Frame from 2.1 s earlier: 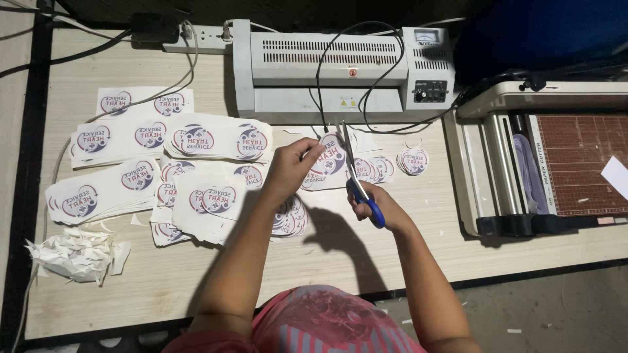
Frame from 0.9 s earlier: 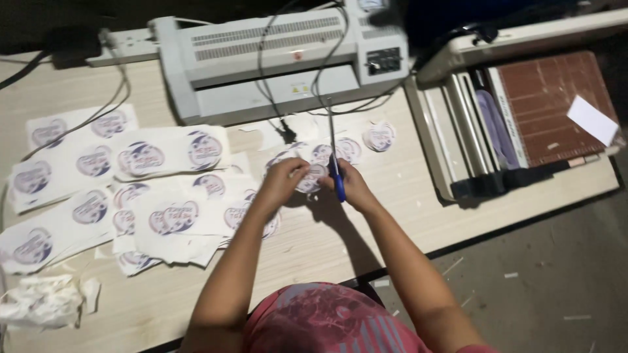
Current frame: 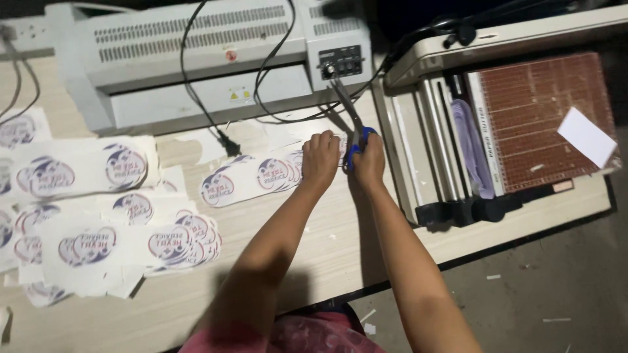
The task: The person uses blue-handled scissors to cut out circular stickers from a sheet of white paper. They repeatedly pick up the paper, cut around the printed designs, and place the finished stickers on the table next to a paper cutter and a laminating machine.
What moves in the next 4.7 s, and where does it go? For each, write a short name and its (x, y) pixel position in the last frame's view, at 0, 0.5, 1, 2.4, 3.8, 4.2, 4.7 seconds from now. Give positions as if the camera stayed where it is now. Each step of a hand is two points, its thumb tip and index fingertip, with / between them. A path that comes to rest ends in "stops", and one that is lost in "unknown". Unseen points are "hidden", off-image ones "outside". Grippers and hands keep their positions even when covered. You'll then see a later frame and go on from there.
blue-handled scissors: (357, 127) (330, 147) (258, 160) (270, 171) (176, 211) (177, 211) (187, 202)
white paper strip with logos: (245, 180) (245, 180) (238, 179) (199, 143) (174, 118) stops
left hand: (337, 148)/(337, 140) (295, 158)/(295, 150) (253, 191)/(235, 161) (203, 160)/(206, 156) (143, 164)/(145, 142) (142, 169)/(147, 148) (150, 165)/(153, 142)
right hand: (359, 151)/(363, 144) (331, 165)/(333, 151) (264, 181)/(267, 173) (256, 184)/(257, 182) (177, 271)/(174, 224) (173, 268)/(169, 216) (181, 251)/(188, 224)

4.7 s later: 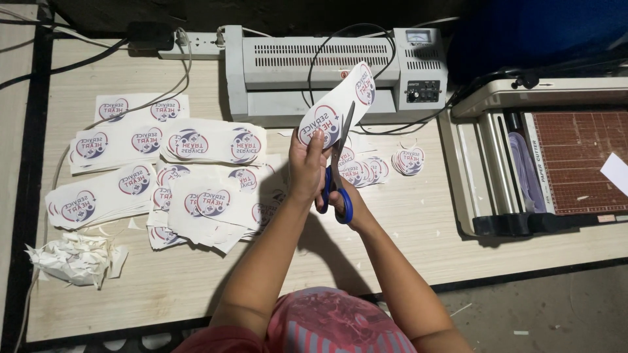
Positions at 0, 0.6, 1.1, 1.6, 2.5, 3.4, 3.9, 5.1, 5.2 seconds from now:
blue-handled scissors: (335, 165) (338, 167) (342, 166) (343, 167) (347, 168) (347, 178) (348, 182) (349, 171) (349, 170)
white paper strip with logos: (339, 106) (348, 111) (354, 118) (365, 129) (324, 177) stops
round logo sticker: hidden hidden hidden (321, 129) (326, 136) (318, 141) (321, 144) (338, 147) (337, 146)
left hand: (317, 133)/(317, 120) (315, 131)/(314, 121) (325, 136)/(326, 132) (316, 130)/(315, 130) (319, 136)/(320, 135) (312, 134)/(312, 127) (316, 135)/(314, 127) (330, 155)/(325, 141) (331, 156)/(326, 141)
right hand: (335, 195)/(319, 188) (325, 196)/(329, 193) (339, 197)/(330, 186) (329, 196)/(334, 191) (344, 197)/(337, 186) (347, 212)/(343, 199) (352, 217)/(344, 201) (357, 201)/(334, 192) (355, 200)/(336, 192)

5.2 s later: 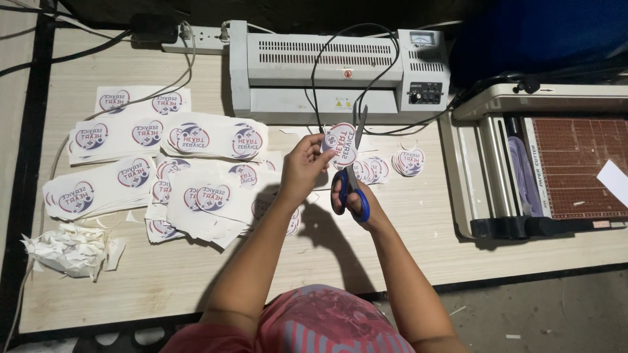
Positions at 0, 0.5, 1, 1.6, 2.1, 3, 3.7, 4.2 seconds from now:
blue-handled scissors: (351, 168) (370, 149) (375, 152) (341, 175) (341, 174) (344, 175) (426, 175) (442, 155)
round logo sticker: (339, 144) (335, 171) (334, 154) (320, 142) (320, 142) (314, 142) (402, 177) (425, 162)
left hand: (333, 153)/(329, 138) (327, 163)/(335, 136) (334, 153)/(335, 147) (321, 136)/(322, 129) (322, 137)/(325, 130) (319, 137)/(323, 129) (395, 176)/(396, 164) (416, 163)/(418, 155)
right hand: (357, 198)/(337, 190) (345, 173)/(352, 164) (345, 168)/(355, 164) (349, 212)/(328, 198) (348, 210)/(328, 197) (341, 205)/(347, 201) (407, 182)/(415, 185) (429, 166)/(438, 165)

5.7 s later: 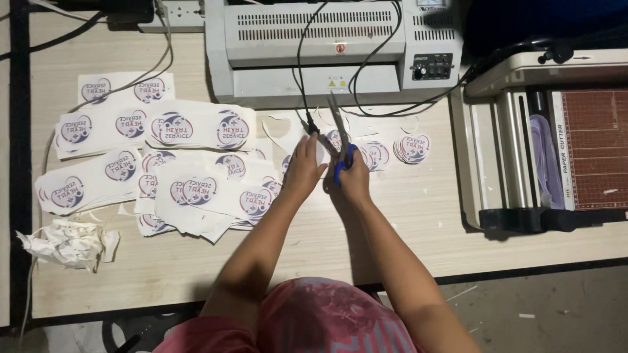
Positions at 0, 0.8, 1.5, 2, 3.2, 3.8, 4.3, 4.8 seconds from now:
blue-handled scissors: (343, 144) (322, 163) (313, 168) (313, 169) (327, 155) (320, 155) (325, 153) (333, 156)
white paper strip with logos: (306, 149) (293, 95) (313, 95) (304, 89) (318, 80) (316, 90) (321, 93) (328, 96)
left hand: (324, 167)/(314, 136) (270, 120)/(272, 116) (288, 127)/(290, 131) (281, 127)/(285, 127) (290, 111)/(293, 109) (309, 126)/(311, 135) (316, 134)/(316, 139) (302, 128)/(309, 128)
right hand: (334, 162)/(343, 156) (318, 181)/(317, 170) (311, 208)/(304, 168) (309, 210)/(304, 168) (316, 186)/(324, 175) (325, 187)/(311, 177) (335, 185)/(315, 176) (325, 188)/(325, 178)

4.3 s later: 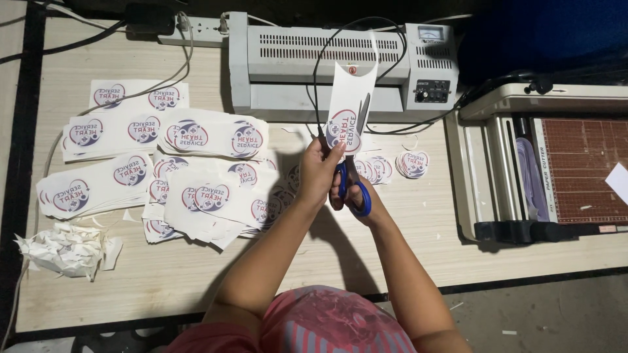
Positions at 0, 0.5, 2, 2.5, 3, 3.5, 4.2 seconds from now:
white paper strip with logos: (349, 106) (353, 109) (369, 128) (367, 140) (365, 145) (287, 135) (287, 135)
round logo sticker: hidden hidden (333, 129) (333, 135) (330, 135) (331, 138) (340, 139)
left hand: (342, 142)/(341, 148) (326, 137)/(332, 138) (318, 120)/(321, 115) (322, 123)/(326, 116) (321, 142)/(315, 132) (322, 139)/(322, 134) (332, 140)/(327, 128)
right hand: (361, 189)/(336, 182) (348, 193)/(344, 185) (354, 193)/(347, 186) (361, 201)/(350, 189) (353, 199)/(353, 191) (364, 199)/(349, 193) (362, 203)/(343, 191)

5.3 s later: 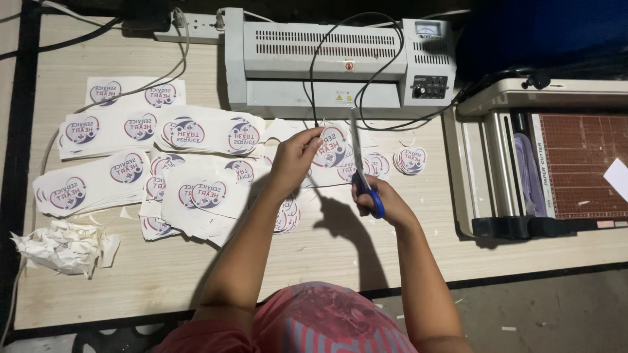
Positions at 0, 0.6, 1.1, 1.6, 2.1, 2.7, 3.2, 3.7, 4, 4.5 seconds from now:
blue-handled scissors: (360, 171) (406, 172) (438, 144) (430, 139) (395, 151) (351, 149) (351, 147) (355, 147) (385, 123) (438, 115)
round logo sticker: (330, 145) (379, 183) (421, 160) (417, 157) (421, 160) (421, 160) (421, 160) (421, 160) (421, 160) hidden
white paper strip with logos: (327, 174) (327, 174) (327, 174) (327, 174) (327, 174) (327, 174) (327, 167) (308, 140) (322, 125) (364, 131)
left hand: (321, 143)/(321, 131) (377, 177)/(377, 169) (419, 157)/(421, 151) (418, 172)/(423, 147) (360, 158)/(355, 153) (335, 169)/(321, 151) (331, 169)/(325, 151) (296, 140)/(293, 132) (313, 130)/(311, 127) (337, 133)/(332, 135)
right hand: (353, 199)/(356, 195) (386, 182)/(393, 185) (430, 159)/(436, 157) (425, 156)/(432, 150) (397, 168)/(399, 152) (355, 172)/(363, 160) (355, 168)/(362, 157) (348, 166)/(364, 155) (365, 136)/(364, 136) (405, 126)/(416, 121)

